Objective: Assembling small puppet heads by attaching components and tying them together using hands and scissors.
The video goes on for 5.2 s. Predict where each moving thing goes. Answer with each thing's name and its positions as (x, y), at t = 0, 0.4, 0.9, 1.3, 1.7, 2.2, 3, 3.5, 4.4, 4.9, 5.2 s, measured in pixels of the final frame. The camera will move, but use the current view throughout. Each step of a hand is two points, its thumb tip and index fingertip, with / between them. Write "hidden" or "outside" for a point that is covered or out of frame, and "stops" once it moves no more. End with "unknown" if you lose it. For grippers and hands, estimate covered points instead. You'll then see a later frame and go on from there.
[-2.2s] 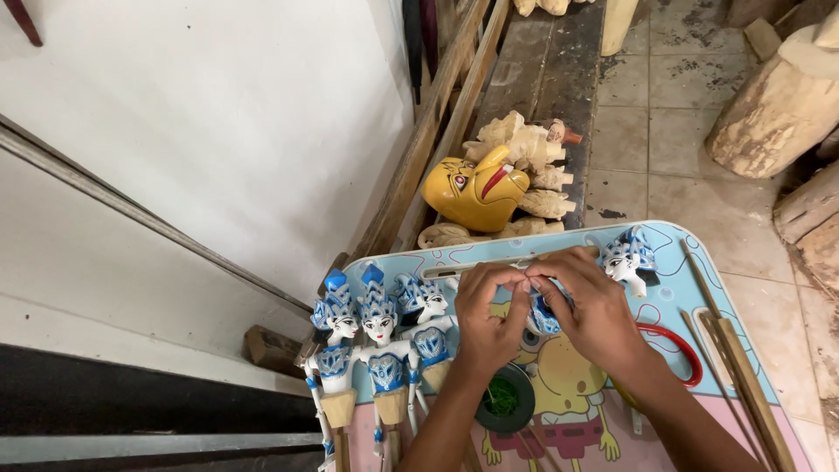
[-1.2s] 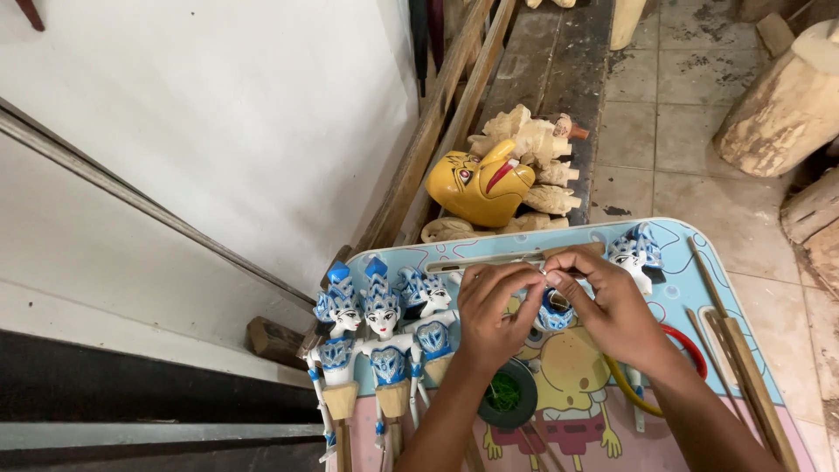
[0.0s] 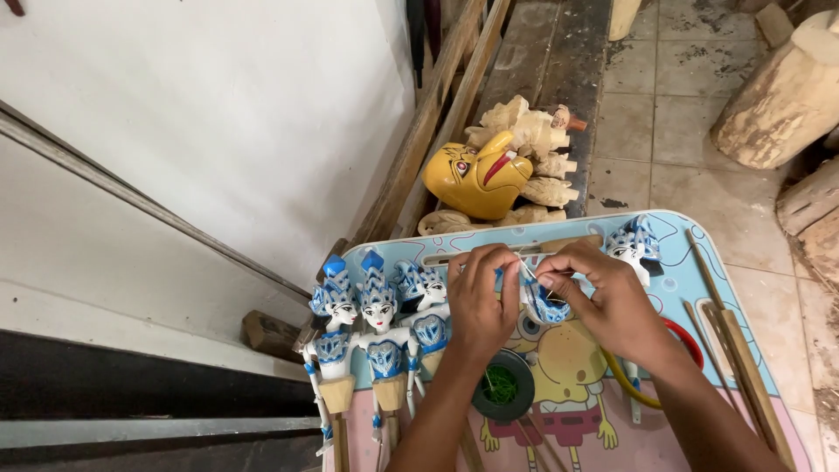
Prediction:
blue and white headless puppet torso: (549, 302) (550, 300) (550, 299) (559, 304) (562, 303) (564, 305) (548, 300) (536, 288) stops
white string: (528, 267) (533, 271) (548, 272) (589, 306) (591, 307) (596, 295) (597, 266) (594, 253) (574, 272) (583, 264) (581, 265)
left hand: (515, 261)/(516, 256) (522, 275)/(526, 248) (527, 270)/(534, 261) (545, 287)/(555, 273) (547, 289)/(554, 279) (544, 289)/(554, 278) (529, 287)/(531, 271) (509, 284)/(522, 262) (527, 289)/(530, 265) stops
right hand: (544, 278)/(534, 276) (550, 270)/(543, 272) (567, 261)/(545, 250) (603, 288)/(572, 269) (597, 289)/(578, 281) (608, 276)/(593, 277) (634, 252)/(629, 264) (644, 239)/(640, 249) (580, 272)/(565, 261) (602, 253)/(585, 263) (603, 242)/(586, 261)

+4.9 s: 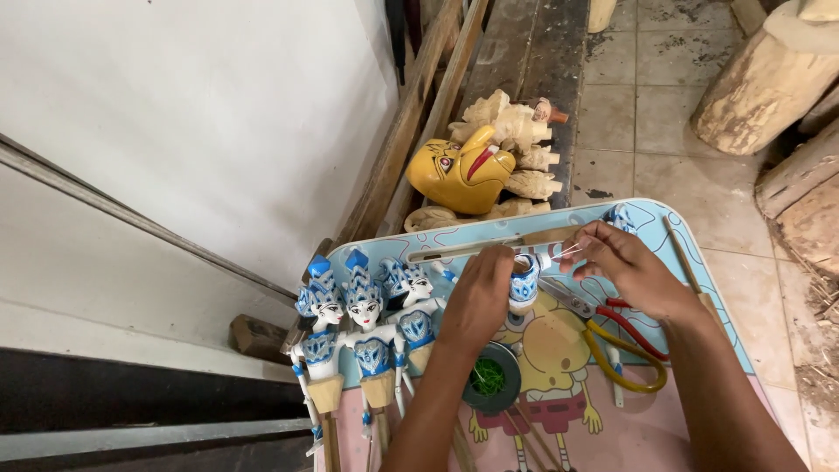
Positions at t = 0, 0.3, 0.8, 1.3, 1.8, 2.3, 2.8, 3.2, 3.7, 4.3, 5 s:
blue and white headless puppet torso: (523, 283) (522, 282) (522, 281) (522, 281) (518, 281) (516, 283) (516, 308) (528, 321) stops
white string: (565, 252) (563, 252) (564, 257) (567, 244) (565, 252) (576, 240) (572, 257) (546, 272) (546, 271) (550, 261) (538, 267)
left hand: (515, 274)/(514, 256) (511, 273)/(513, 256) (511, 273)/(511, 254) (511, 271)/(511, 254) (503, 274)/(508, 257) (497, 271)/(506, 243) (490, 290)/(513, 268) (532, 282)/(537, 254) (525, 274)/(532, 275) (513, 273)/(515, 273) (518, 271)/(520, 274)
right hand: (582, 240)/(567, 250) (583, 229)/(567, 248) (553, 268)/(550, 253) (594, 226)/(582, 233) (585, 243)/(586, 265) (620, 216)/(620, 227) (615, 219)/(625, 217) (552, 260)/(561, 255) (554, 262)/(555, 259) (581, 245)/(578, 246) (561, 259)/(555, 255)

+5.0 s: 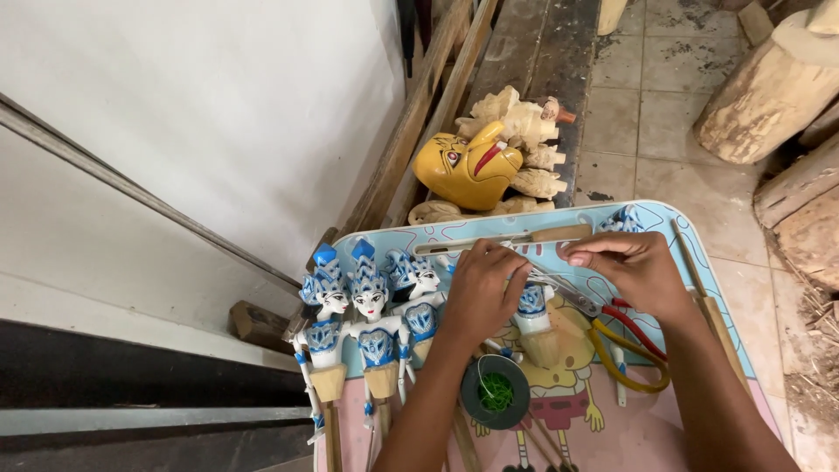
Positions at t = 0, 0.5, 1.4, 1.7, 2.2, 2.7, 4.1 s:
white string: (548, 265) (551, 260) (542, 267) (527, 272) (535, 270) (552, 262) (554, 265)
left hand: (527, 267)/(529, 271) (529, 267)/(529, 274) (529, 273)/(531, 275) (522, 287)/(525, 286) (531, 281)/(532, 282) (539, 280)/(541, 281) (545, 271)/(539, 233)
right hand: (572, 257)/(566, 253) (579, 244)/(574, 234) (548, 271)/(555, 262) (531, 284)/(523, 262) (540, 268)/(534, 264) (566, 243)/(560, 242) (542, 260)/(537, 266)

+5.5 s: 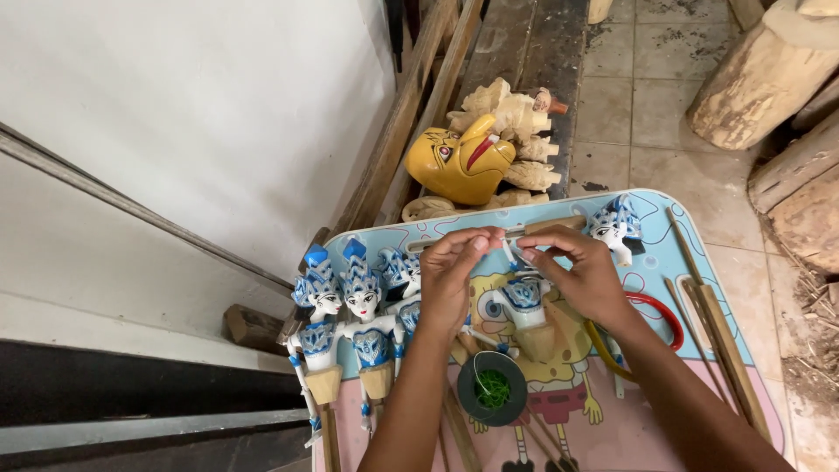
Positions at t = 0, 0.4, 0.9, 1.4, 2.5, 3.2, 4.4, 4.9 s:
white string: (510, 239) (497, 244) (498, 243) (531, 257) (538, 261) (544, 259) (533, 254) (533, 254)
white puppet arm with blue bands: (510, 256) (518, 243) (529, 227) (561, 255) (572, 254) (569, 261) (551, 271) (550, 272)
left hand: (485, 239)/(491, 232) (485, 237)/(488, 227) (482, 232)/(484, 223) (529, 252)/(531, 242) (529, 257)/(533, 249) (541, 267)/(548, 254) (530, 259)/(532, 250) (531, 258)/(532, 250)
right hand: (526, 255)/(518, 243) (485, 262)/(470, 250) (528, 225)/(524, 212) (575, 243)/(550, 220) (556, 270)/(555, 252) (547, 258)/(545, 259) (557, 255)/(533, 254) (554, 259)/(533, 256)

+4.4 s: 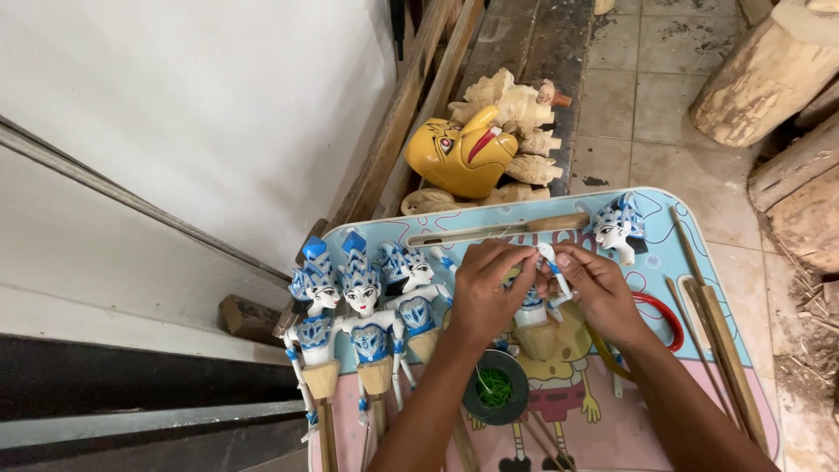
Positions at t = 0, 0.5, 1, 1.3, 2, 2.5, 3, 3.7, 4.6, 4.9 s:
white string: (537, 253) (538, 252) (537, 252) (536, 252) (537, 252) (537, 252) (538, 252) (537, 252) (552, 260) (568, 259)
white puppet arm with blue bands: (554, 270) (553, 271) (554, 272) (553, 272) (554, 273) (554, 273) (553, 276) (553, 280) (562, 285) (567, 290)
left hand: (534, 258)/(537, 248) (535, 257)/(537, 248) (534, 257)/(537, 250) (534, 258)/(537, 251) (535, 258)/(537, 251) (535, 258)/(538, 252) (534, 258)/(539, 249) (529, 267)/(536, 239) (546, 271)/(556, 253) (550, 276)/(557, 264)
right hand: (561, 254)/(537, 252) (558, 258)/(536, 254) (554, 260)/(536, 255) (552, 262)/(534, 256) (553, 262)/(537, 252) (556, 261)/(538, 252) (552, 264)/(538, 251) (547, 272)/(542, 251) (561, 259)/(553, 262) (610, 234)/(601, 237)

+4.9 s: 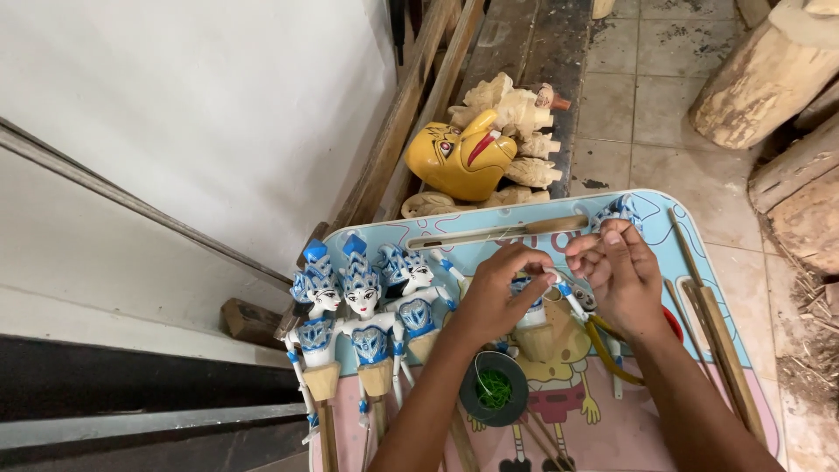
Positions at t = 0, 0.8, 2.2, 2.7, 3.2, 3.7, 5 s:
blue and white headless puppet torso: (531, 319) (530, 321) (526, 300) (526, 299) (529, 302) (530, 299) (523, 311)
white string: (566, 260) (588, 259) (546, 257) (557, 273) (561, 277) (557, 274) (536, 271)
white puppet arm with blue bands: (565, 290) (556, 293) (551, 285) (555, 300) (555, 301) (558, 300) (576, 322)
left hand: (549, 276)/(555, 264) (545, 280)/(545, 272) (531, 265)/(529, 265) (540, 279)/(534, 278) (536, 280)/(537, 271) (540, 284)/(539, 271) (530, 265)/(521, 284)
right hand: (608, 235)/(599, 237) (700, 218)/(693, 217) (580, 253)/(574, 229) (551, 271)/(541, 266) (549, 277)/(546, 272) (556, 282)/(542, 273) (543, 274)/(530, 275)

